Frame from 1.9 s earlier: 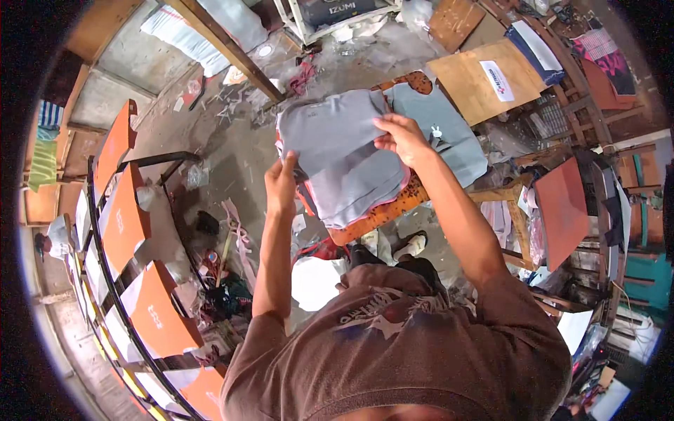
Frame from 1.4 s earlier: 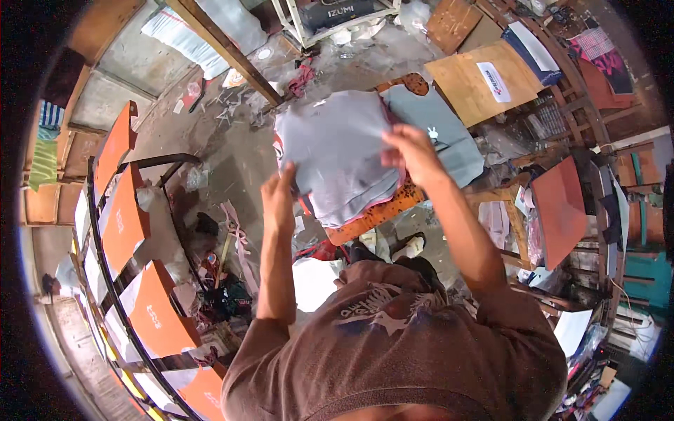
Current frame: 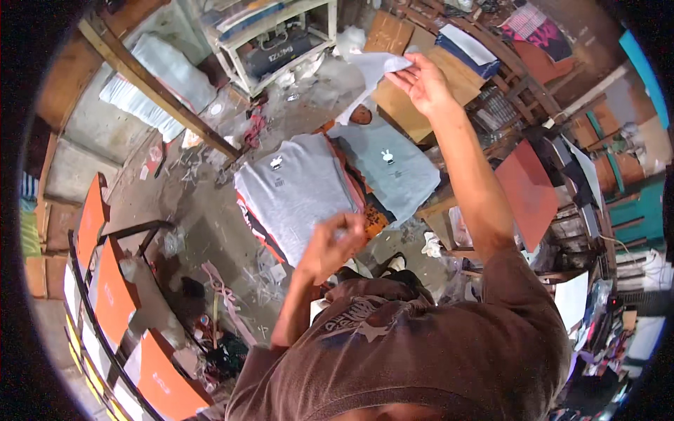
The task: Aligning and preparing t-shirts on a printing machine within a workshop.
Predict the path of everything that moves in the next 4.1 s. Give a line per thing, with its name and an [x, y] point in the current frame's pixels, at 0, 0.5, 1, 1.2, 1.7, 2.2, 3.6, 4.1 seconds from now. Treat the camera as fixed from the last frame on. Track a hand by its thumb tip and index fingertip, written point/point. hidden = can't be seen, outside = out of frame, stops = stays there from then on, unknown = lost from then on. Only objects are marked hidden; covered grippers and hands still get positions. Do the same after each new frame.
gray printed t-shirt panel: [369, 79] [474, 161] [521, 223] [531, 220] [544, 255] [557, 212] [526, 210] [524, 209]
gray printed t-shirt panel: [390, 166] [390, 166] [390, 166] [390, 166] [390, 166] [390, 166] [403, 167] [407, 158]
left hand: [360, 231]/[359, 222] [536, 115]/[531, 114] [566, 164]/[557, 168] [558, 178]/[555, 176] [544, 217]/[554, 209] [585, 161]/[583, 153] [391, 165]/[385, 161] [507, 191]/[509, 183]
right hand: [410, 56]/[406, 59] [525, 135]/[527, 112] [573, 213]/[571, 202] [564, 237]/[564, 237] [570, 298]/[573, 295] [603, 214]/[602, 212] [509, 249]/[509, 248] [524, 244]/[524, 243]

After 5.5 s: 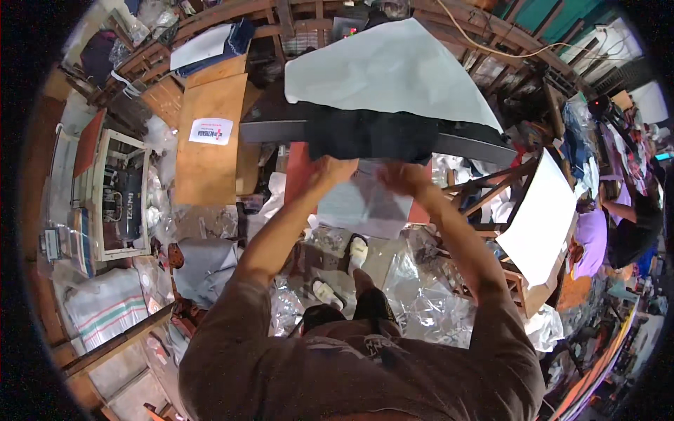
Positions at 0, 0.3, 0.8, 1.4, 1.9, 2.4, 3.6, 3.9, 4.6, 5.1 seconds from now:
gray printed t-shirt panel: [366, 195] [369, 201] [364, 208] stops
white protective sheet: [390, 76] [390, 76] [294, 336] [371, 164] [385, 171] [363, 175] stops
black heat press lid with cloth-wrapped handle: [377, 124] [377, 124] [377, 124] [377, 124] [377, 124] [382, 89] [358, 152] [355, 148] [361, 151] [360, 152]
left hand: [353, 151]/[350, 143] [363, 213]/[358, 187] [262, 240]/[283, 231] [350, 165]/[342, 151] [369, 164]/[356, 156] [363, 174]/[343, 152] [310, 281]/[309, 282] [305, 293]/[308, 297] [306, 287]/[308, 294] [309, 291]/[310, 297]
right hand: [383, 181]/[384, 170] [320, 229]/[304, 150] [324, 334]/[333, 322] [401, 139]/[411, 124] [494, 290]/[458, 234] unknown

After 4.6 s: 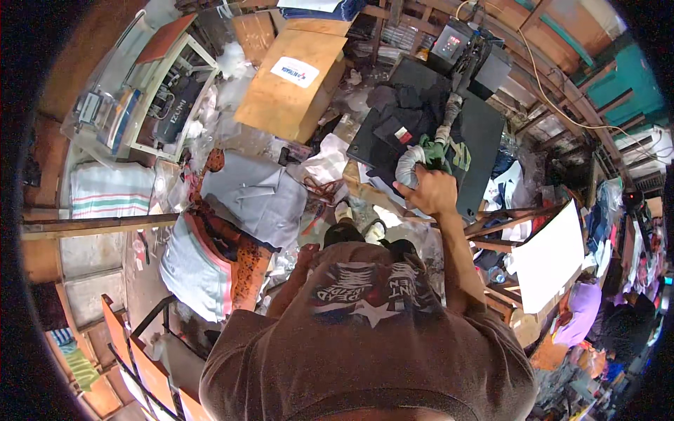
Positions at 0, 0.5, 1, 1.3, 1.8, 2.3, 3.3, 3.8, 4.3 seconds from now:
black cloth: [390, 147] [390, 147] [390, 147] [390, 147] [390, 147] [390, 147] [409, 163] [451, 99] [385, 201]
black heat press lid with cloth-wrapped handle: [430, 135] [429, 135] [429, 136] [428, 136] [429, 136] [428, 135] [440, 135] [472, 110] [463, 100]
left hand: [319, 242]/[317, 250] [320, 248]/[317, 254] [316, 249]/[314, 254] [266, 250]/[265, 258] [262, 254]/[262, 262] [301, 247]/[300, 252] [413, 131]/[412, 120] [475, 46]/[471, 44] [376, 150]/[396, 158]
right hand: [397, 185]/[421, 179] [398, 185]/[421, 181] [397, 185]/[421, 180] [397, 185]/[421, 180] [399, 185]/[420, 176] [399, 186]/[419, 175] [440, 162]/[452, 111] outside [432, 183]/[435, 116]

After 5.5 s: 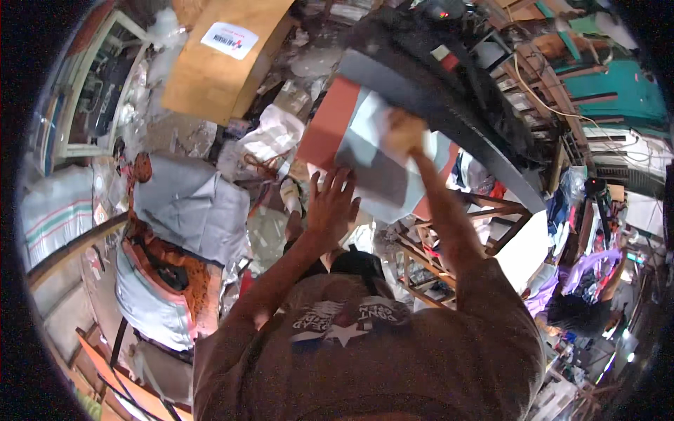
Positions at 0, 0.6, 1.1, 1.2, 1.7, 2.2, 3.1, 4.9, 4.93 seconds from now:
gray printed t-shirt panel: [377, 171] [377, 171] [377, 171] [377, 171] [377, 171] [363, 182] [363, 153] [63, 266] [59, 262]
white protective sheet: [377, 128] [377, 128] [377, 128] [377, 128] [377, 128] [377, 128] [521, 132] [497, 82] [497, 82]
black cloth: [398, 124] [396, 139] [421, 118] [419, 135] [461, 49] [451, 67] [451, 67] hidden hidden
left hand: [355, 199]/[353, 174] [354, 201]/[352, 176] [344, 215]/[346, 199] [332, 218]/[332, 203] [345, 180]/[329, 171] [323, 205]/[319, 198] [298, 207]/[303, 193] unknown
right hand: [388, 123]/[392, 113] [385, 148]/[393, 126] [400, 125]/[406, 117] [398, 151]/[404, 138] [541, 75]/[540, 80] [408, 196]/[411, 174] [546, 147]/[534, 140] unknown

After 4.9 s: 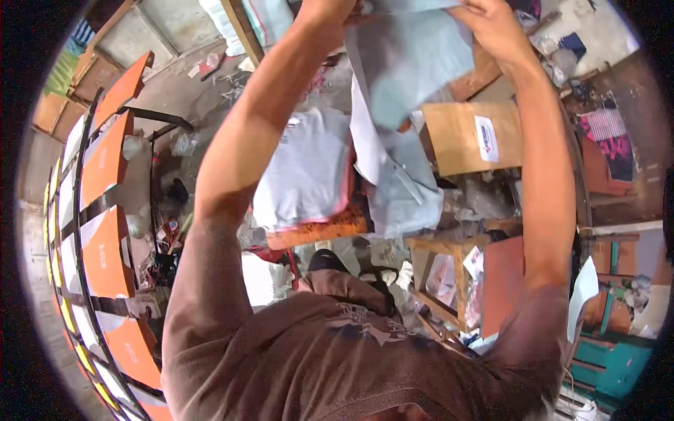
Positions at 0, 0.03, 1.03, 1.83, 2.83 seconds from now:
gray printed t-shirt panel: [405, 68] [393, 55] [294, 162] stops
gray printed t-shirt panel: [405, 187] [405, 187] [405, 187] [418, 153] [516, 310]
left hand: outside outside [255, 208]/[250, 220] [417, 145]/[414, 135] [566, 254]/[560, 226]
right hand: [461, 22]/[456, 17] [440, 6]/[437, 6] [380, 180]/[385, 179] [442, 142]/[446, 137] [571, 343]/[573, 340]

